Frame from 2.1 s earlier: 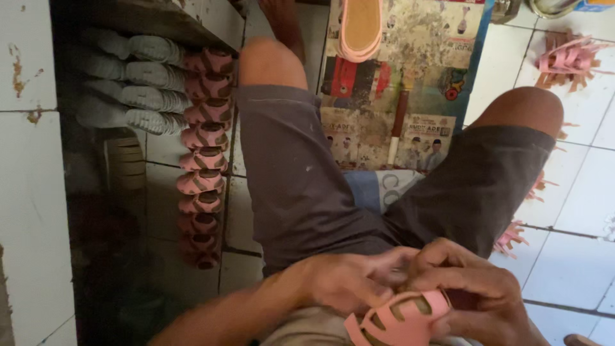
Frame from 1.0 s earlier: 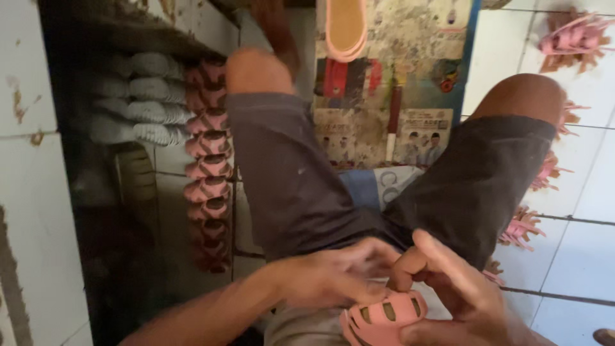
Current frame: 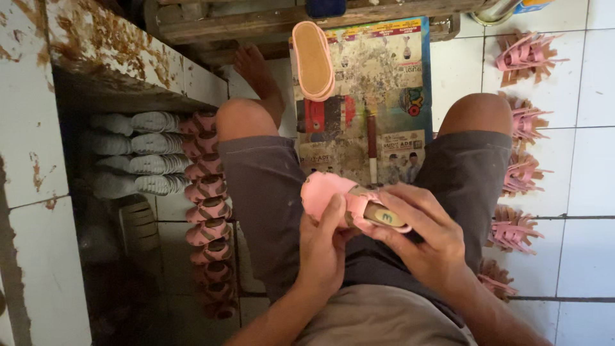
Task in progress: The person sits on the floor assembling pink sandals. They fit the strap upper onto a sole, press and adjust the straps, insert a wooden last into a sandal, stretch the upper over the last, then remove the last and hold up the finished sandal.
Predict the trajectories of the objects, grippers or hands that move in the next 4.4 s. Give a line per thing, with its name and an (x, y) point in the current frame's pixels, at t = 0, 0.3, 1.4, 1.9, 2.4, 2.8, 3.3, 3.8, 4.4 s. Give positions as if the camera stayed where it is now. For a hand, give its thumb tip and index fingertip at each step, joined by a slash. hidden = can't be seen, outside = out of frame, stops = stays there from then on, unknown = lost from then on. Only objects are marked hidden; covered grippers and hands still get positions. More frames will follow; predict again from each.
pink sandal on wooden last: (352, 203) (358, 205) (334, 161) (302, 180) (306, 187) (310, 185) (304, 185) (314, 195) (322, 212)
left hand: (334, 199)/(349, 192) (346, 209)/(346, 188) (327, 198)/(307, 188) (308, 189)/(295, 183) (302, 187)/(290, 186) (302, 186)/(289, 184) (307, 188)/(293, 186) (317, 214)/(306, 199) (320, 241)/(310, 233)
right hand: (375, 231)/(385, 194) (377, 235)/(393, 201) (362, 201)/(372, 178) (311, 188)/(299, 176) (300, 166)/(300, 165) (308, 159)/(299, 150) (306, 182)/(306, 176) (313, 206)/(311, 167) (324, 230)/(312, 189)

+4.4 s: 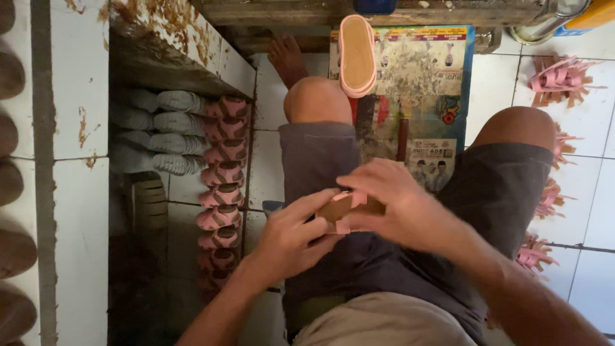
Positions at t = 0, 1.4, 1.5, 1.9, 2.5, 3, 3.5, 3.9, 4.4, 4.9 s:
pink sandal on wooden last: (348, 209) (354, 177) (356, 178) (358, 191) (352, 177) (351, 176) (364, 185) (357, 166) (348, 169) (349, 181)
left hand: (341, 237)/(333, 228) (316, 205)/(361, 190) (317, 206)/(363, 193) (320, 210)/(361, 205) (334, 208)/(317, 202) (337, 202)/(325, 192) (345, 215)/(328, 204) (315, 204)/(349, 191) (306, 197)/(354, 186) (319, 194)/(362, 190)
right hand: (348, 226)/(341, 183) (343, 139)/(334, 153) (345, 141)/(337, 154) (357, 164)/(354, 160) (369, 193)/(361, 136) (339, 162)/(333, 152) (359, 174)/(341, 145) (353, 134)/(339, 133) (333, 128)/(326, 143) (337, 164)/(359, 152)

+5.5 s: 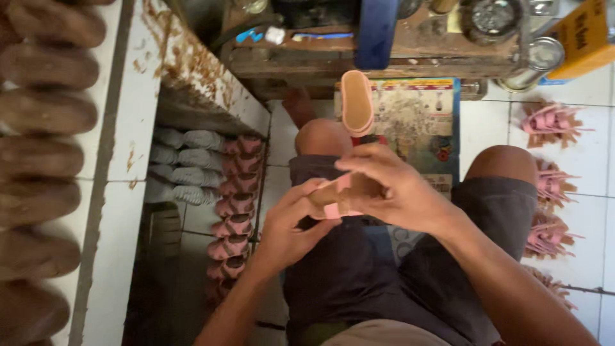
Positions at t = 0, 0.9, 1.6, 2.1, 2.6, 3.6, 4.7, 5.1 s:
pink sandal on wooden last: (344, 196) (349, 212) (345, 215) (379, 194) (379, 184) (350, 188) (352, 196) (339, 182)
left hand: (336, 224)/(317, 215) (347, 232)/(331, 222) (348, 233)/(329, 228) (374, 232)/(355, 211) (370, 222)/(359, 170) (342, 192)/(335, 157) (353, 200)/(356, 179) (331, 183)/(325, 150)
right hand: (350, 205)/(341, 168) (352, 219)/(340, 205) (352, 230)/(342, 216) (365, 244)/(378, 184) (372, 237)/(370, 181) (366, 186)/(360, 154) (365, 191)/(364, 178) (380, 190)/(362, 168)

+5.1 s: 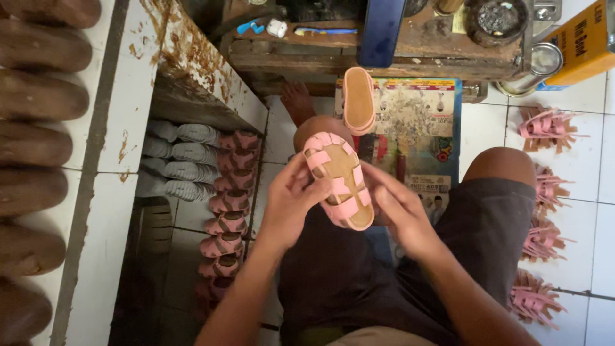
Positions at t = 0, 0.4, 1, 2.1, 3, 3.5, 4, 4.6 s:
pink sandal on wooden last: (339, 181) (358, 181) (344, 188) (335, 175) (340, 177) (339, 181) (339, 184) (335, 193)
dark red pipe tool with white end: (400, 172) (400, 172) (400, 173) (383, 187) (352, 207) (382, 195) (352, 186) (358, 188)
left hand: (331, 182)/(326, 147) (365, 192)/(346, 139) (343, 180)/(334, 145) (335, 155)/(336, 138) (342, 159)/(342, 144) (335, 160)/(339, 151) (336, 161)/(340, 147) (353, 205)/(356, 156)
right hand: (381, 190)/(362, 167) (391, 215)/(377, 175) (376, 183)/(397, 158) (404, 191)/(371, 193) (371, 217)/(365, 195) (383, 204)/(377, 183) (373, 200)/(367, 179) (373, 199)/(370, 175)

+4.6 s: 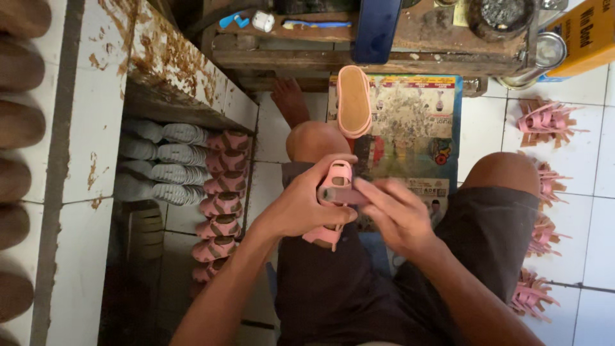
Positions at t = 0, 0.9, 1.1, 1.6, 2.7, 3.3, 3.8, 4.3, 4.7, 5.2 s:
pink sandal on wooden last: (331, 204) (340, 196) (342, 191) (353, 209) (347, 203) (344, 194) (343, 196) (349, 197) (346, 203) (354, 213)
dark red pipe tool with white end: (354, 196) (392, 186) (359, 211) (381, 235) (378, 171) (391, 222) (404, 246) (411, 213) (405, 208) (405, 243)
left hand: (349, 217)/(352, 164) (358, 219)/(355, 159) (353, 220)/(359, 162) (372, 234)/(370, 176) (337, 186)/(319, 161) (336, 160)/(338, 149) (330, 176)/(311, 137) (338, 171)/(342, 136) (342, 183)/(329, 139) (360, 206)/(343, 147)
right hand: (370, 208)/(366, 184) (395, 195)/(394, 170) (375, 217)/(373, 193) (394, 234)/(391, 215) (384, 191)/(383, 168) (398, 219)/(394, 204) (409, 241)/(409, 216) (419, 224)/(418, 199) (411, 217)/(408, 196) (420, 236)/(419, 214)

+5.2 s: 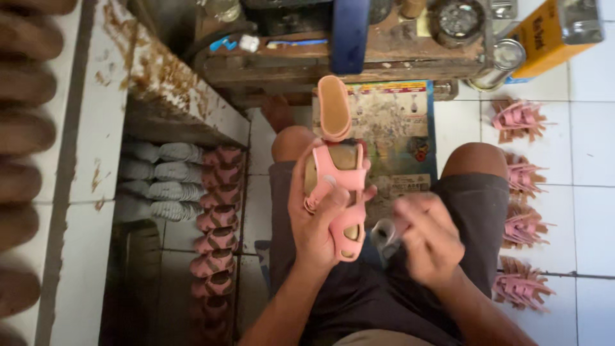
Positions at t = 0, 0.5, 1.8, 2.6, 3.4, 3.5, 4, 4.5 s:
pink sandal on wooden last: (338, 200) (348, 215) (343, 229) (337, 234) (285, 222) (267, 238) hidden hidden
dark red pipe tool with white end: (392, 230) (383, 236) (393, 211) (396, 199) (404, 187) (422, 147) (417, 153) (411, 160)
left hand: (342, 191)/(325, 142) (353, 211)/(335, 157) (344, 218)/(332, 177) (342, 223)/(332, 187) (272, 229)/(270, 203) (255, 243)/(250, 228) (190, 345)/(193, 335) (202, 320)/(209, 313)
right hand: (405, 222)/(401, 201) (395, 229)/(391, 208) (401, 208)/(398, 189) (408, 213)/(400, 189) (386, 195)/(385, 176) (410, 159)/(403, 157) (438, 139)/(436, 143) (396, 168)/(398, 159)

